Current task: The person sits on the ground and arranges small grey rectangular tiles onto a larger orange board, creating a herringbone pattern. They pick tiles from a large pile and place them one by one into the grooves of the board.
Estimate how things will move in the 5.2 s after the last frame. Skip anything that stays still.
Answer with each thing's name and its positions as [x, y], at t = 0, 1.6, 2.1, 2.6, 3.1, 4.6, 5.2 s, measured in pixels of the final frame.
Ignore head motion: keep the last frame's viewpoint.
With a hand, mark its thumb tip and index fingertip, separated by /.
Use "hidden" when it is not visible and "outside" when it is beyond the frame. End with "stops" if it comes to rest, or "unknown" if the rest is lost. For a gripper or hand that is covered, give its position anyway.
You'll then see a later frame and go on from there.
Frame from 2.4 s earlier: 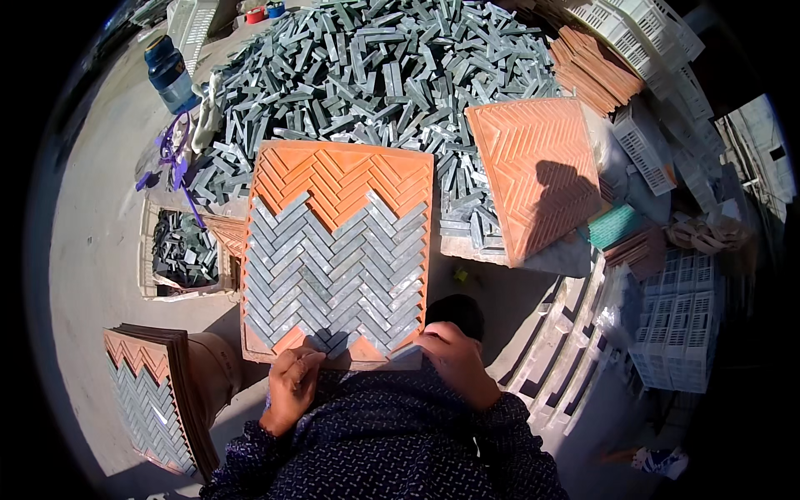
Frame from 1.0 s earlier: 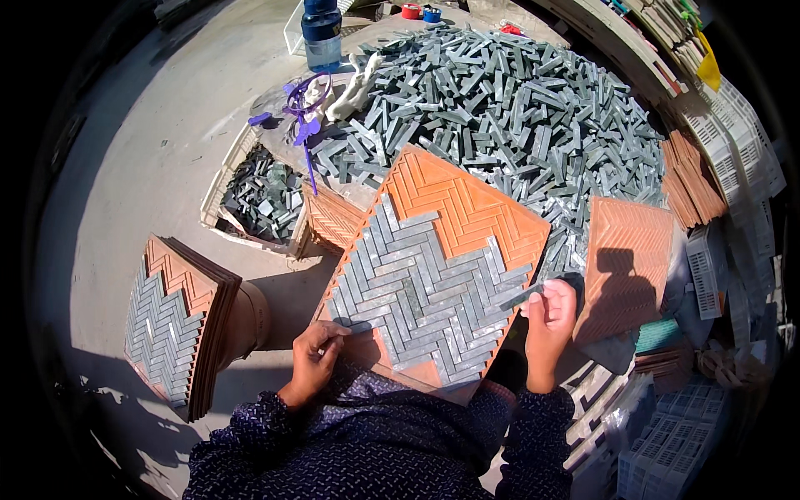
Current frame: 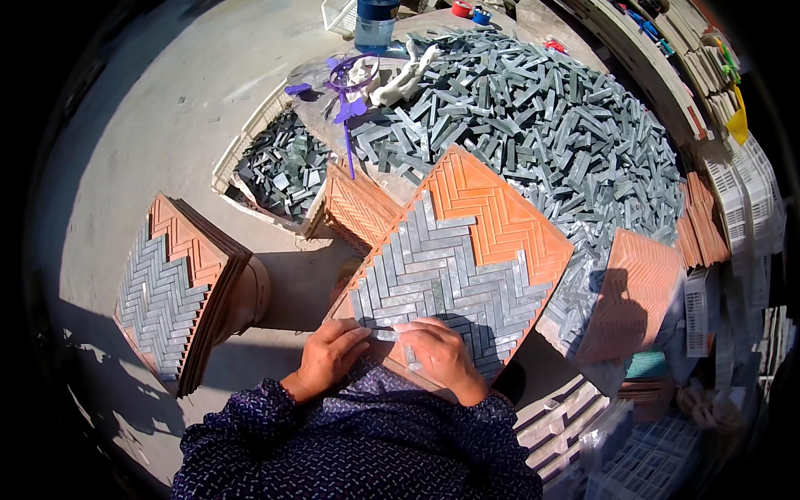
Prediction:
orange herringbone mould board: [450, 275] [444, 293] [448, 295] [448, 295] [448, 295] [444, 298] [451, 293]
small grey rectangular tile: hidden hidden hidden [512, 293] [460, 274] hidden hidden
left hand: [364, 347]/[366, 330] [339, 292]/[337, 279] [330, 277]/[334, 270] [380, 329]/[383, 316] [372, 332]/[375, 325] [428, 327]/[455, 281] [436, 330]/[459, 282]
right hand: [412, 343]/[403, 333] [490, 371]/[497, 356] [551, 302]/[568, 303] [527, 309]/[526, 303] [471, 284]/[471, 284] [538, 276]/[546, 280] [553, 252]/[584, 240]

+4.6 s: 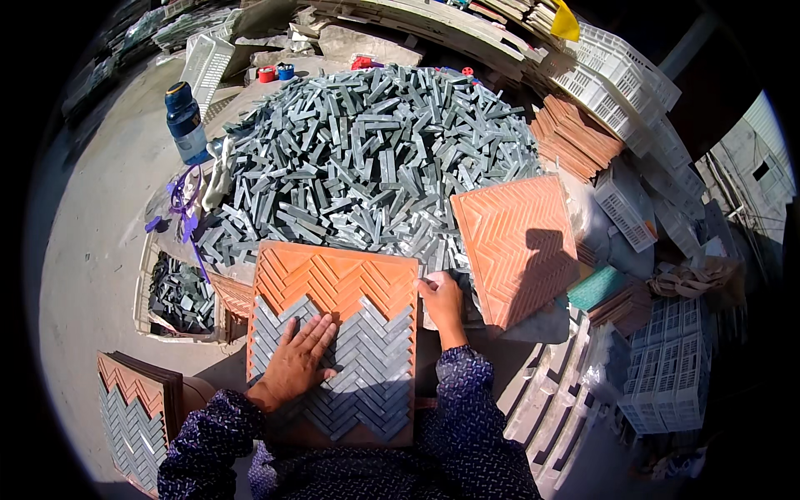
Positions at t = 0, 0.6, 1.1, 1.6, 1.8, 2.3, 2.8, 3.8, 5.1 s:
handful of grey tiles: hidden hidden hidden [405, 190] [426, 188] [354, 342] [355, 349] stops
left hand: [334, 376]/[332, 327] [340, 375]/[335, 326] [348, 380]/[341, 328] [350, 377]/[344, 325] [350, 378]/[345, 325] [345, 378]/[342, 324] [324, 370]/[324, 341] [319, 346]/[335, 320] [322, 347]/[334, 324]
right hand: [416, 280]/[429, 279] [413, 253]/[437, 225] [382, 206]/[407, 163] [400, 193]/[405, 177] [421, 192]/[429, 178] [370, 349]/[374, 320] [388, 362]/[376, 352] [420, 305]/[411, 298] [398, 352]/[397, 336]

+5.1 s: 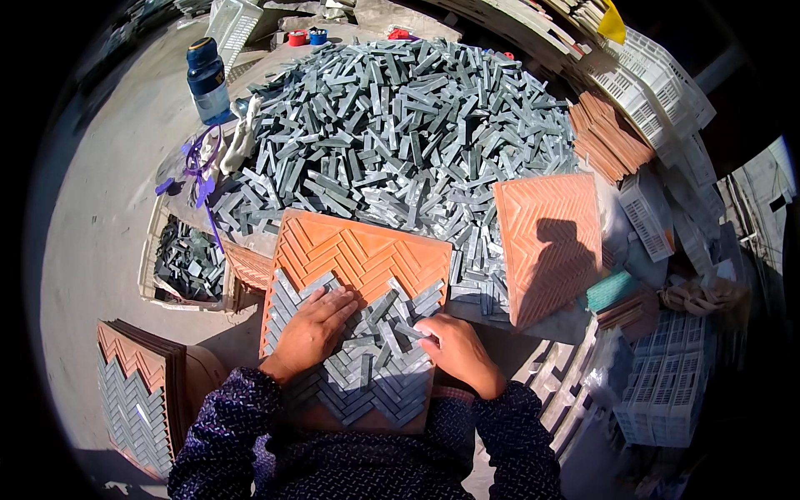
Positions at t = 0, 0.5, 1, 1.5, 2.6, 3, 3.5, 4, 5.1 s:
small grey rectangular tile: [410, 331] [403, 277] [402, 285] [407, 283] hidden hidden hidden hidden hidden
small grey rectangular tile: hidden hidden hidden [429, 323] [379, 295] hidden hidden hidden hidden
left hand: [341, 327]/[356, 303] [343, 326]/[358, 303] [342, 328]/[359, 302] [344, 326]/[361, 302] [349, 328]/[364, 302] [352, 330]/[368, 305] [352, 329]/[367, 307] [351, 330]/[368, 307] [325, 366]/[338, 339]
right hand: [421, 338]/[422, 322] [409, 287]/[411, 274] [410, 284]/[414, 276] [412, 323]/[420, 316] [393, 297]/[386, 286] [402, 302]/[397, 288] [397, 277]/[393, 268] [388, 274]/[388, 267] [351, 275]/[353, 259]

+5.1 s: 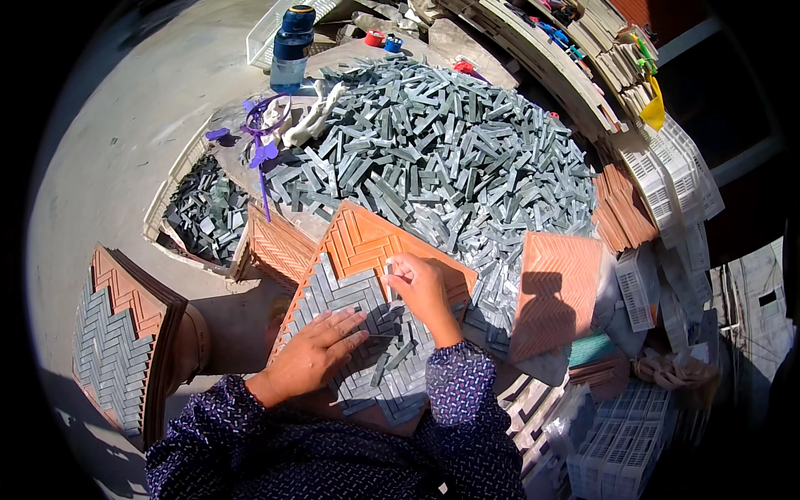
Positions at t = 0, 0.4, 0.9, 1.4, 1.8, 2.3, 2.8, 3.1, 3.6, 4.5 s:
small grey rectangular tile: hidden [398, 324] [398, 324] [404, 328] [377, 265] [356, 267] [354, 270] [352, 259] hidden hidden
small grey rectangular tile: hidden hidden hidden hidden hidden hidden hidden hidden [386, 346] [346, 254]
left hand: [341, 356]/[363, 333] [296, 385]/[305, 361] [303, 382]/[314, 359] [319, 384]/[331, 365] [312, 381]/[321, 362] [311, 378]/[319, 357] [311, 377]/[319, 360] [319, 374]/[326, 359] [340, 310]/[346, 267] [342, 308]/[347, 269]
right hand: [385, 278]/[390, 264] [384, 271]/[385, 257] [394, 285]/[397, 271] [395, 325]/[409, 318] [381, 265]/[384, 249] [366, 275]/[377, 271] [348, 266]/[352, 263] [351, 258]/[354, 256] [379, 335]/[383, 321] [356, 259]/[354, 242]

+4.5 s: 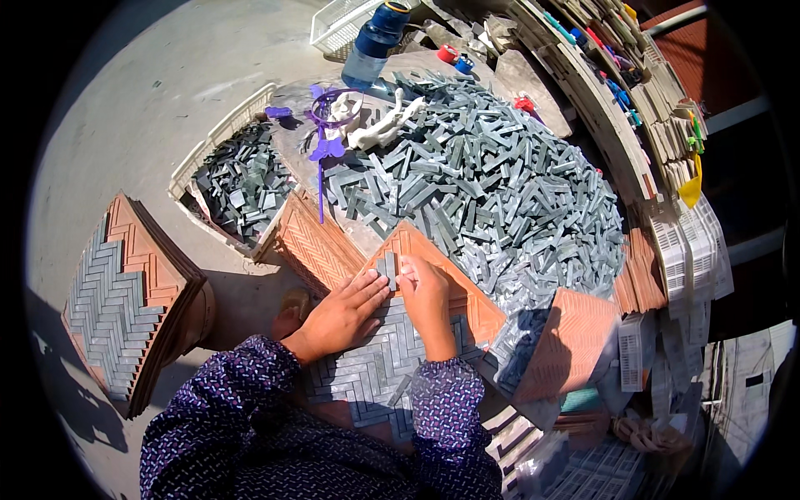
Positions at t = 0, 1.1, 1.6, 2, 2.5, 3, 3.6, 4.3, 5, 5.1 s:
small grey rectangular tile: hidden [398, 391] [407, 363] [414, 281] [402, 288] [404, 289] hidden hidden hidden hidden
small grey rectangular tile: hidden hidden hidden hidden hidden hidden [437, 351] [426, 296] [437, 290] [426, 295]
left hand: [373, 322]/[389, 286] [377, 309]/[388, 260] [378, 312]/[384, 262] [381, 314]/[387, 263] [380, 313]/[387, 263] [377, 311]/[385, 263] [390, 338]/[406, 289] unknown
right hand: [399, 278]/[400, 260] [392, 386]/[408, 386] [407, 365]/[415, 351] [426, 282]/[420, 276] [413, 286]/[411, 280] [436, 342]/[441, 335] [438, 351]/[434, 345] [429, 293]/[430, 282] [435, 289]/[438, 284] [426, 289]/[433, 285]

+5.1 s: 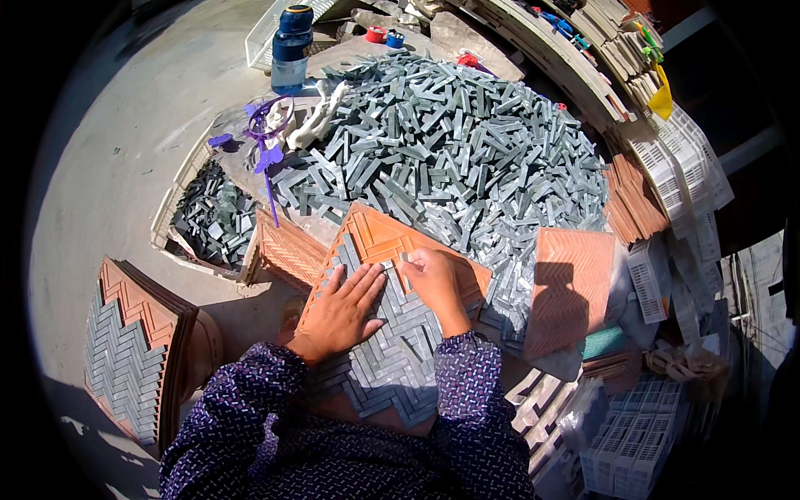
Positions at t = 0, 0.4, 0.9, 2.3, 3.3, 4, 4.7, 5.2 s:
orange herringbone mould board: [384, 317] [384, 317] [384, 317] [384, 317] [384, 317] [377, 318] [372, 314] [336, 328]
few spare grey tiles: [418, 344] [418, 344] [418, 354] [430, 333] hidden hidden hidden hidden
right hand: [402, 266]/[409, 260] [409, 285]/[417, 270] [412, 354]/[427, 343] [439, 336]/[446, 320] [413, 343]/[444, 306] [456, 379]/[446, 366] [442, 378]/[420, 372] [395, 403]/[365, 390]

